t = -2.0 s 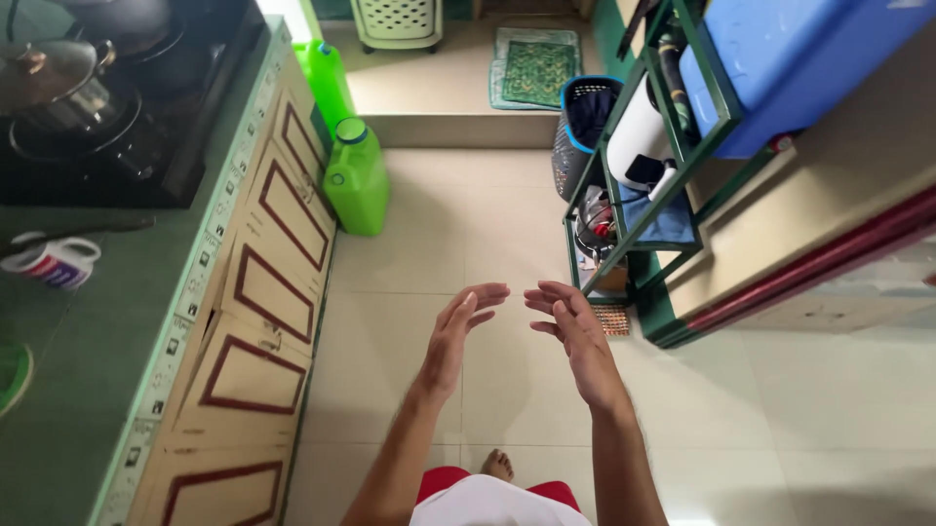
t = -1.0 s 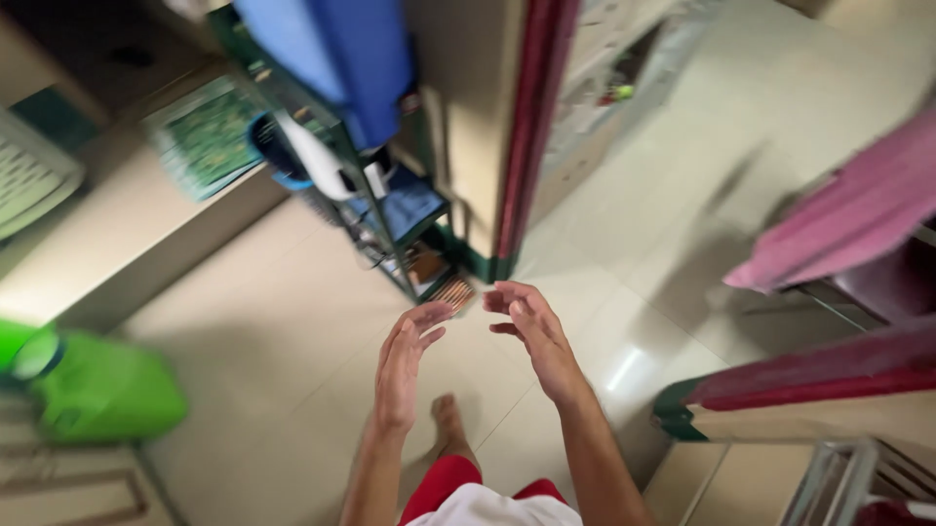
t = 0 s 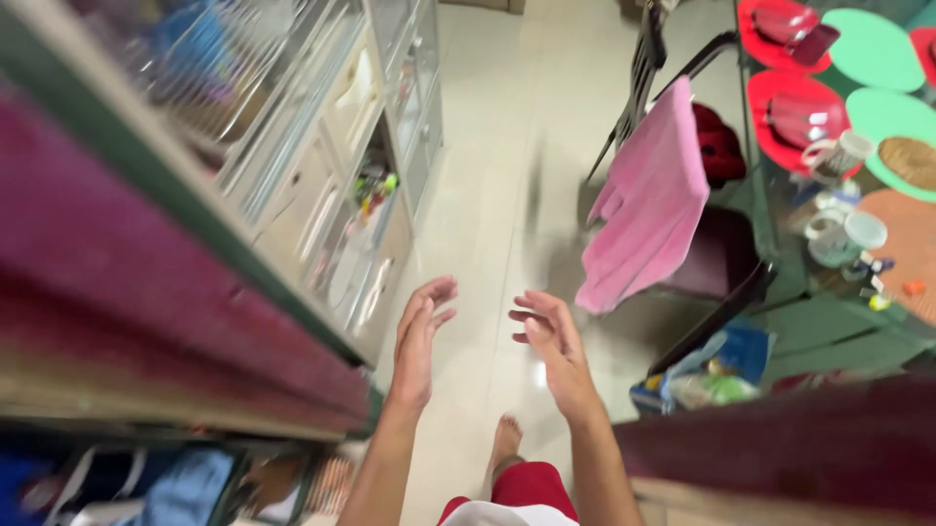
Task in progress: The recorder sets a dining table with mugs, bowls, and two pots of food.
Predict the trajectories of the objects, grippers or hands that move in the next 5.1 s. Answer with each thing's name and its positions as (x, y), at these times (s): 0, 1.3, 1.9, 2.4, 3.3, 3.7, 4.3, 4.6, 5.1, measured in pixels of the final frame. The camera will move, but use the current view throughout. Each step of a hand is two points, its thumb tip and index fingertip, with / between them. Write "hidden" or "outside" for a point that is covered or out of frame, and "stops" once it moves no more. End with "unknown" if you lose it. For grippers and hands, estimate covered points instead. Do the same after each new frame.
beige drawer with white label and brass lock: (355, 80) (355, 80) (343, 103) (387, 119) (420, 109) (381, 102) (363, 94) (360, 68) (360, 68)
plain beige drawer: (300, 207) (300, 207) (300, 207) (300, 207) (309, 227) (341, 225) (370, 221) (370, 223) (368, 205)
left hand: (427, 302)/(447, 281) (352, 48)/(318, 42) (359, 169)/(345, 176) (357, 165)/(345, 171) (301, 243)/(303, 260) (340, 243)/(338, 263) (375, 250)/(361, 261) (376, 251)/(363, 264) (395, 214)/(410, 219)
right hand: (531, 322)/(526, 294) (439, 49)/(426, 58) (358, 114)/(346, 120) (397, 141)/(392, 144) (426, 142)/(420, 144) (386, 135)/(381, 141) (365, 132)/(363, 137) (366, 107)/(367, 111) (359, 140)/(354, 141)

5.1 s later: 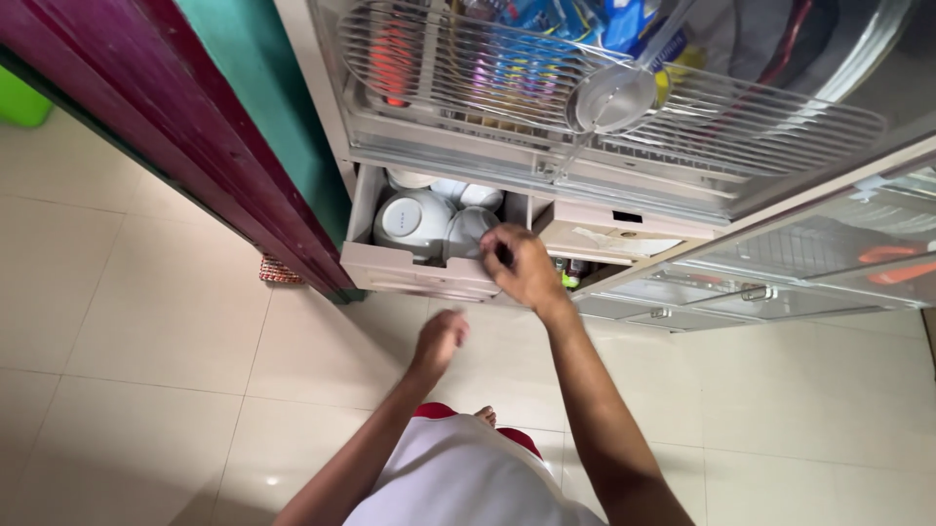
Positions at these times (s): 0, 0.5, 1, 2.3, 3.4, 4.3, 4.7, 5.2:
plain beige drawer: (427, 276) (427, 276) (425, 269) (432, 294) (433, 289) (416, 274) (416, 274) hidden
white scalloped bowl: (469, 234) (469, 234) (469, 234) (461, 250) (460, 234) (580, 303) (703, 458) outside
white scalloped bowl: (469, 231) (469, 231) (469, 231) (462, 250) (461, 237) (563, 306) (668, 442) outside
left hand: (454, 305)/(458, 323) (461, 216)/(448, 216) (488, 262)/(466, 247) (463, 309)/(441, 289) (464, 307)/(441, 285) (547, 258)/(592, 272) (705, 412)/(727, 429) outside
right hand: (489, 253)/(486, 247) (482, 254)/(479, 249) (592, 246)/(585, 246) (476, 274)/(452, 230) (468, 238)/(473, 229) (561, 359)/(580, 351) outside outside

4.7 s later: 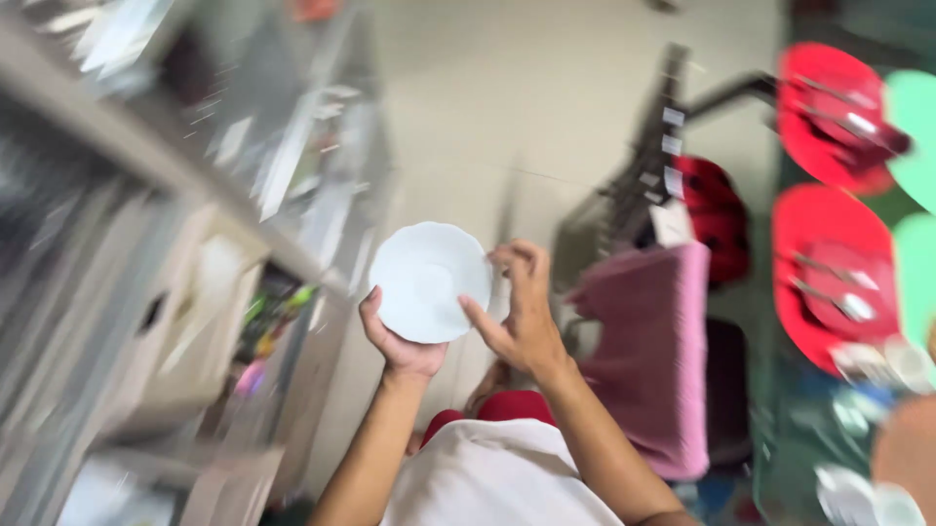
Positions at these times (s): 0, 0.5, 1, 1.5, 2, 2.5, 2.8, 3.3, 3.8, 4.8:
white scalloped bowl: (430, 281) (693, 212) (785, 172) (853, 121) (860, 31) (845, 38) (859, 30) stops
white scalloped bowl: (430, 285) (703, 207) (774, 145) (768, 31) outside outside outside outside (899, 143) outside
left hand: (373, 290)/(404, 253) (652, 190)/(677, 197) (734, 139)/(752, 163) (715, 37)/(731, 60) outside/(754, 20) outside/(732, 8) outside (805, 45)/(809, 77) (829, 60)/(814, 99) (797, 84)/(764, 119)
right hand: (465, 299)/(491, 256) (729, 226)/(743, 238) (813, 197)/(805, 212) (856, 151)/(846, 161) (849, 59)/(850, 60) (839, 56)/(827, 66) (861, 25)/(838, 44) (808, 79)/(786, 81) (835, 205)/(815, 194) (715, 214)/(707, 204)

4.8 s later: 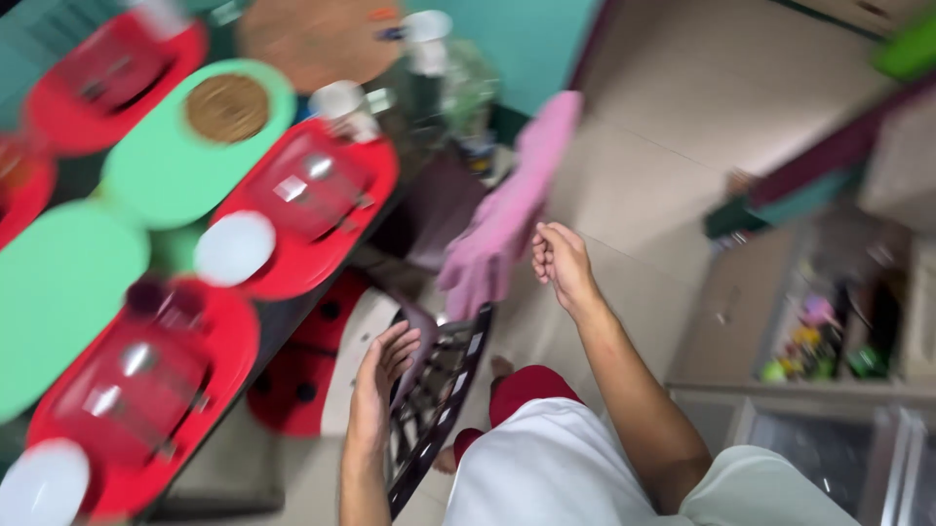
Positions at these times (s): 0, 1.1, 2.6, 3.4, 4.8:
plain beige drawer: (904, 161) (904, 161) (866, 162) (847, 157) outside
left hand: (374, 340)/(406, 325) (806, 98)/(804, 118) outside (917, 88)/(933, 85) outside
right hand: (540, 226)/(537, 242) outside outside outside (847, 227)/(846, 232)

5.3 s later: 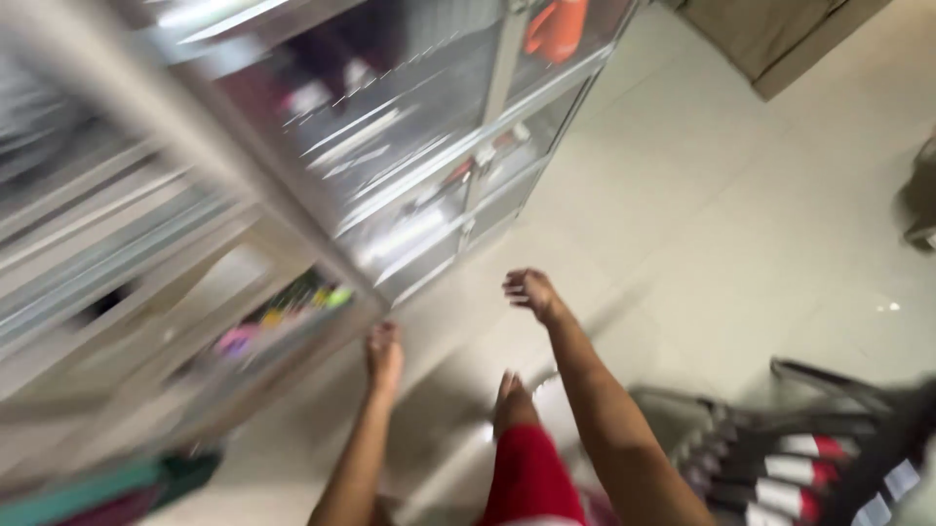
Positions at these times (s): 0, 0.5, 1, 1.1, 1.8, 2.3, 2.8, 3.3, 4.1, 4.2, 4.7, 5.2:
beige drawer with white label and brass lock: (161, 329) (161, 329) (161, 329) (161, 329) (161, 329) (161, 329) (161, 329) (161, 329) (264, 261) (275, 300) (332, 357) (333, 375)
gray metal-framed cabinet door, left-hinged: (420, 269) (435, 241) (449, 261) (447, 265) (430, 288) (441, 276) (452, 229) (455, 216) (455, 216) hidden hidden hidden
gray metal-framed cabinet door, right-hinged: (500, 207) (500, 207) (500, 207) (520, 215) (541, 210) (548, 206) (532, 170) (534, 155) (534, 155) (534, 155) hidden hidden
left hand: (394, 324)/(391, 325) (489, 215)/(482, 206) (493, 274)/(495, 274) (487, 284)/(491, 282) (454, 330)/(459, 331) (478, 310)/(484, 312) (496, 221)/(492, 211) (469, 248)/(469, 246) (268, 499)/(273, 478) (199, 511)/(200, 482) (67, 432)/(27, 416) (215, 277)/(143, 237)
right hand: (519, 274)/(504, 275) (495, 214)/(490, 201) (502, 221)/(498, 190) (490, 224)/(484, 192) (553, 222)/(562, 224) (553, 222)/(563, 223) (510, 206)/(498, 179) (473, 246)/(448, 230) (313, 282)/(309, 276) (323, 314)/(318, 295) (355, 349)/(348, 331) (466, 366)/(453, 371)

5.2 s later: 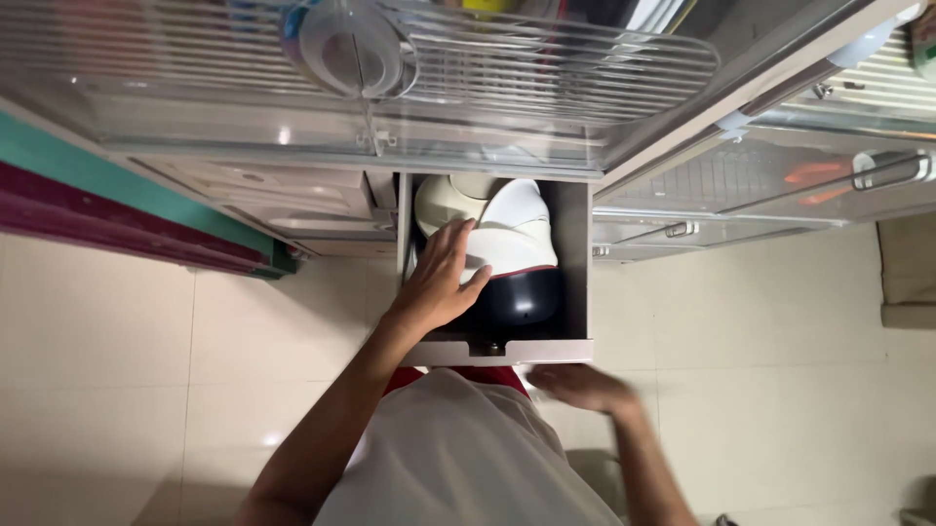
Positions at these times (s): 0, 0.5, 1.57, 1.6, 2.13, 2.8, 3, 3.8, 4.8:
beige drawer with white label and brass lock: (494, 352) (494, 352) (488, 326) (489, 316) (492, 210) (484, 214) stops
plain beige drawer: (263, 190) (263, 190) (300, 183) (298, 182) (320, 276) (337, 308) (337, 307) (270, 340) (270, 340)
left hand: (489, 268)/(467, 220) (486, 313)/(461, 244) (237, 188)/(282, 198) (238, 190)/(284, 202) (250, 299)/(293, 273) (266, 333)/(296, 300) (259, 328)/(302, 301) (291, 234)/(277, 220) (298, 221)/(261, 152)
right hand: (546, 387)/(529, 380) (527, 278)/(529, 277) (456, 344)/(474, 302) (455, 338)/(475, 301) (462, 225)/(487, 203) (325, 263)/(318, 248) (308, 274)/(295, 254) (299, 270)/(316, 241) (350, 190)/(356, 145)

